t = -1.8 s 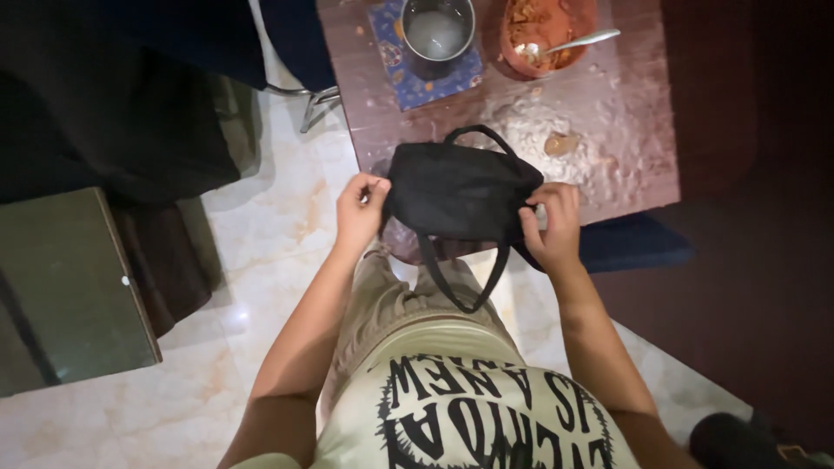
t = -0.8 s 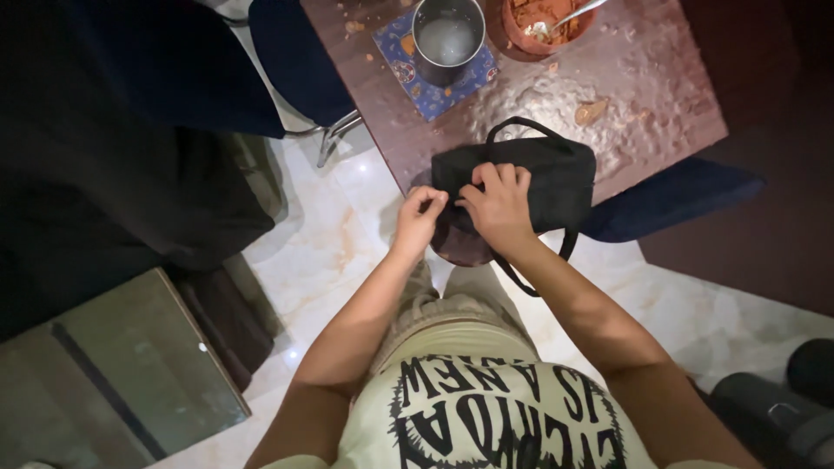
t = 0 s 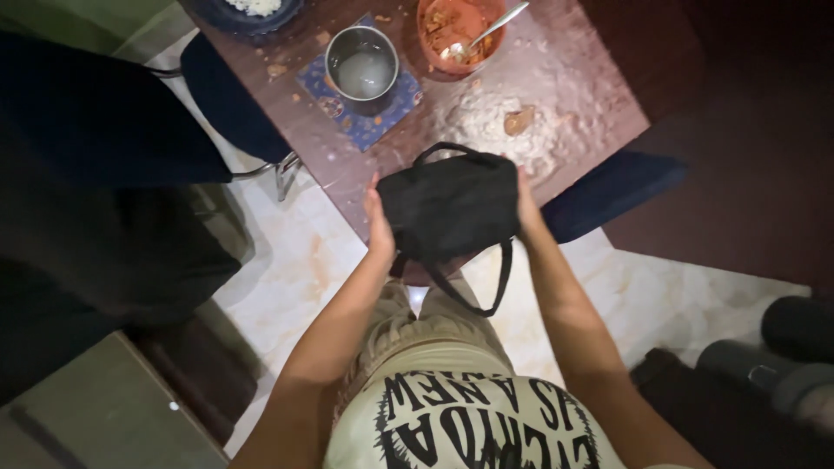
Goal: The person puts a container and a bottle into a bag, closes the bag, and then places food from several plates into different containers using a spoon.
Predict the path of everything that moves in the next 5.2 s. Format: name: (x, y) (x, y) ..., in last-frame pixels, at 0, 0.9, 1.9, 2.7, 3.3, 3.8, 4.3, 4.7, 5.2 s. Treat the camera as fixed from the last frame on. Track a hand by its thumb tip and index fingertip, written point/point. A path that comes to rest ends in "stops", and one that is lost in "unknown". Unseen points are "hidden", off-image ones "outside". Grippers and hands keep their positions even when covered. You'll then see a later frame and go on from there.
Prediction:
black handbag: (450, 208) (458, 206) (491, 210) (672, 19) (653, 16) (629, 24) stops
navy padded chair: (612, 191) (612, 191) (612, 191) (612, 191) (612, 191) (612, 191) (603, 190) (590, 188) (590, 178)
left hand: (370, 189)/(377, 172) (418, 211)/(430, 198) (523, 168)/(525, 155) outside (639, 16)/(588, 16) (579, 79)/(580, 90) (571, 183)/(561, 176) (547, 241)/(542, 209) (553, 231)/(547, 204)
right hand: (522, 165)/(499, 155) (529, 184)/(511, 181) (534, 175)/(544, 159) outside outside (732, 65)/(726, 60) (636, 163)/(664, 149) (634, 161)/(649, 150) (632, 136)/(649, 120)

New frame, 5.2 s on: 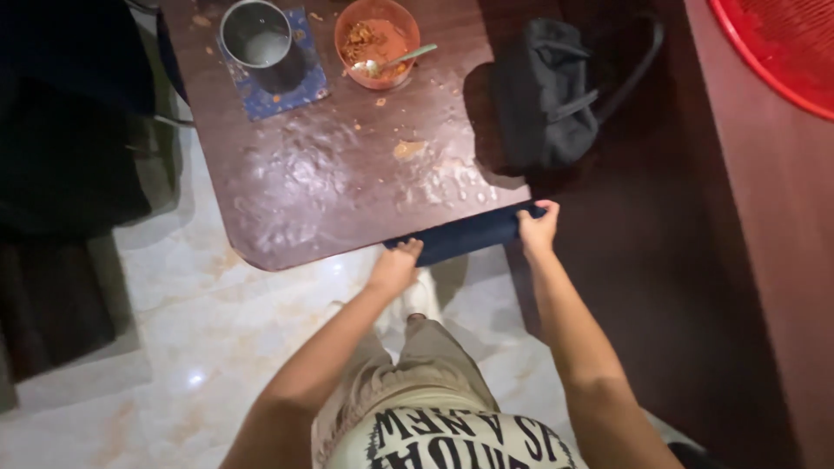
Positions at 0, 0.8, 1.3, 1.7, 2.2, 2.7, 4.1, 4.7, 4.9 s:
left hand: (415, 271)/(417, 242) (291, 235)/(294, 220) outside outside outside outside (182, 4)/(187, 1) (210, 15)/(217, 32) (226, 35)/(230, 25)
right hand: (520, 211)/(538, 202) (390, 200)/(410, 160) (85, 167)/(87, 118) (50, 111)/(51, 79) outside/(14, 3) outside (300, 82)/(331, 80) (292, 78)/(301, 70) (290, 88)/(302, 82)

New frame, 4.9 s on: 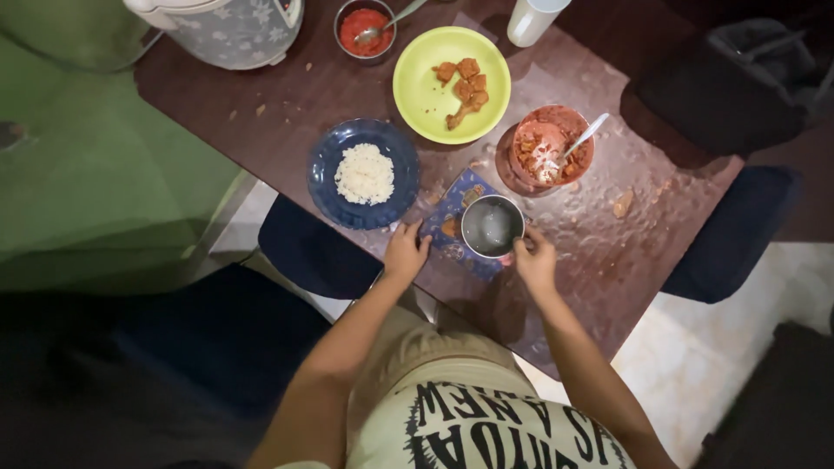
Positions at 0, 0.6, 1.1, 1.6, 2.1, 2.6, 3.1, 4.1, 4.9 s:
metal sauce spoon: (391, 22) (391, 22) (391, 22) (391, 22) (391, 22) (391, 22) (391, 22) (389, 34) (386, 45)
fried food piece: hidden hidden hidden (474, 74) (466, 62) (466, 76) (437, 67) hidden hidden
left hand: (428, 235)/(418, 224) (422, 232)/(413, 223) (370, 179)/(367, 173) (357, 121)/(355, 116) (352, 107)/(350, 101) (344, 112)/(342, 106) (359, 65)/(360, 79) (366, 75)/(367, 86) (358, 79)/(365, 82)
right hand: (517, 237)/(515, 224) (529, 218)/(530, 213) (484, 121)/(494, 109) (465, 98)/(477, 81) (475, 75)/(467, 56) (474, 84)/(471, 65) (446, 45)/(445, 35) (402, 38)/(395, 30) (399, 55)/(387, 45)

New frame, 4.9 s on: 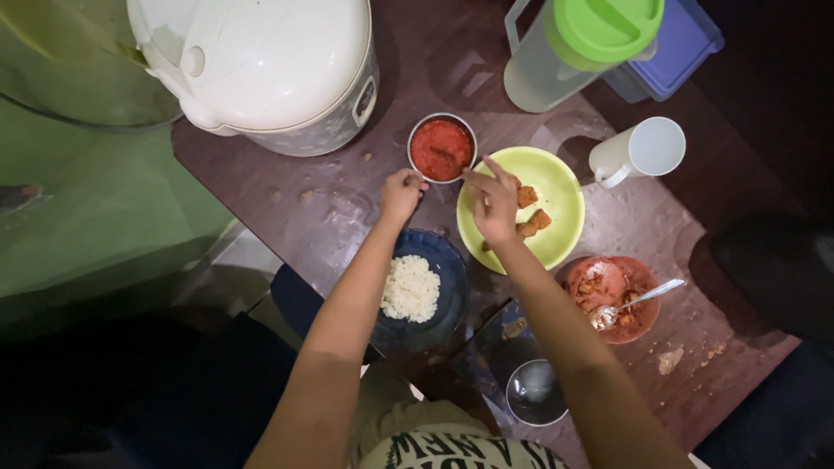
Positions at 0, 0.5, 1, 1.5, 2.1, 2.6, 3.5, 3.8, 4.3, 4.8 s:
metal sauce spoon: (463, 171) (466, 172) (462, 156) (498, 150) stops
fried food piece: hidden hidden hidden (523, 187) (710, 328) (668, 295) hidden hidden hidden hidden
white plastic mug: (640, 151) (640, 151) (640, 151) (640, 151) (640, 151) (640, 151) (633, 147) (632, 152) (632, 151) (624, 137)
pitcher with green lid: (577, 50) (577, 50) (577, 50) (577, 50) (577, 50) (577, 50) (577, 50) (577, 50) (561, 37) (576, 49)
left hand: (416, 174)/(422, 176) (422, 170)/(423, 177) (419, 172)/(422, 176) (451, 169)/(443, 157) (563, 242)/(560, 231) (539, 262)/(535, 253) (527, 93)/(526, 85) (529, 34)/(532, 18) outside (574, 35)/outside
right hand: (475, 186)/(465, 175) (477, 185)/(468, 173) (476, 166)/(467, 156) (530, 190)/(535, 190) (737, 314)/(712, 325) (674, 284)/(665, 287) (595, 172)/(585, 179) (605, 184)/(593, 191) (610, 189)/(599, 196) (608, 180)/(597, 185)

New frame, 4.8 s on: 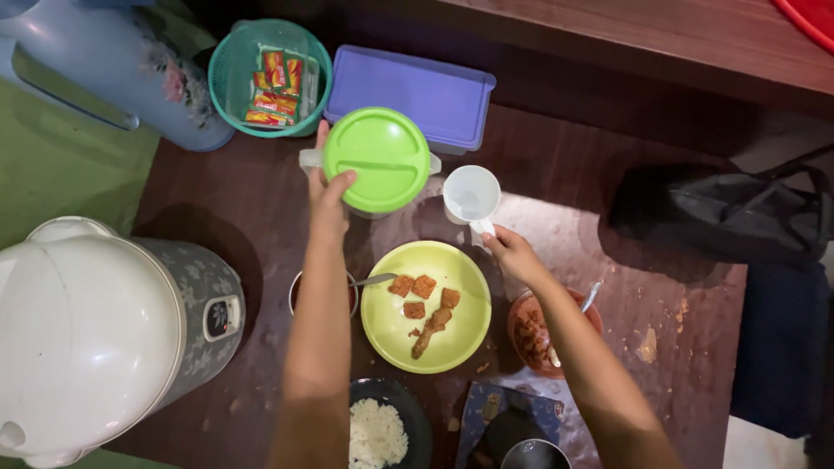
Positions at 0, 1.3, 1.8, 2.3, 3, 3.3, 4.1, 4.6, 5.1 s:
white plastic mug: (470, 197) (492, 200) (490, 199) (488, 199) (484, 204) (478, 204) (500, 207) (510, 215) (513, 219)
pitcher with green lid: (375, 164) (382, 162) (382, 160) (380, 160) (381, 160) (386, 163) (434, 175) (443, 180) (449, 182)
left hand: (352, 173)/(330, 135) (366, 165)/(339, 135) (380, 164)/(372, 143) (376, 165)/(368, 144) (322, 155)/(338, 130) (349, 164)/(339, 124) (417, 178)/(397, 124) (432, 183)/(408, 128) (444, 186)/(419, 131)
right hand: (484, 237)/(480, 243) (507, 237)/(501, 239) (500, 238)/(493, 237) (497, 238)/(491, 231) (502, 239)/(497, 244) (501, 239)/(497, 245) (520, 241)/(519, 248) (528, 249)/(526, 255) (528, 253)/(521, 255)

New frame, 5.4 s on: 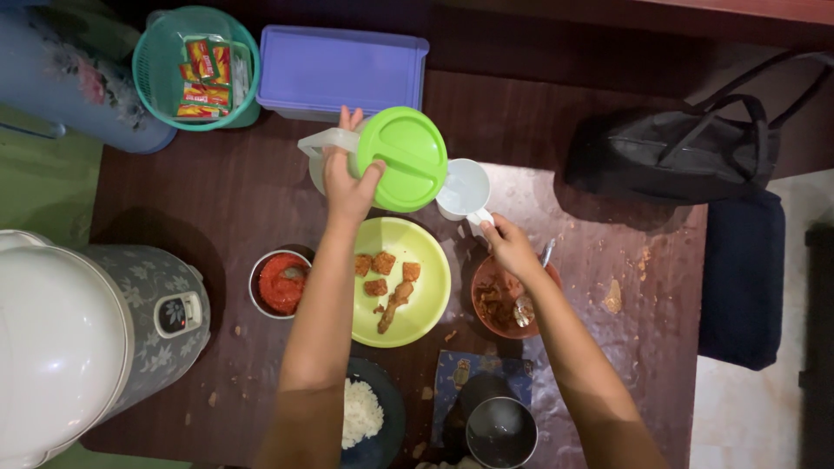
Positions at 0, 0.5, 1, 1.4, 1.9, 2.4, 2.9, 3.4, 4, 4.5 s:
white plastic mug: (463, 190) (461, 189) (458, 189) (455, 189) (457, 188) (454, 184) (450, 181) (483, 185) (475, 182) (474, 182)
pitcher with green lid: (387, 159) (387, 160) (384, 160) (384, 161) (382, 159) (376, 155) (357, 148) (299, 153) (298, 156) (284, 149)
left hand: (378, 163)/(344, 109) (377, 163)/(344, 109) (373, 163)/(339, 111) (377, 165)/(343, 111) (373, 163)/(339, 110) (364, 159)/(329, 109) (329, 155)/(300, 109) (253, 158)/(246, 123) (254, 165)/(240, 136) (258, 171)/(230, 156)
right hand: (482, 225)/(476, 220) (479, 223)/(474, 217) (478, 223)/(473, 228) (476, 222)/(472, 228) (479, 221)/(478, 235) (477, 218)/(472, 231) (475, 214)/(464, 221) (506, 219)/(496, 230) (493, 215)/(485, 227) (483, 217)/(475, 228)

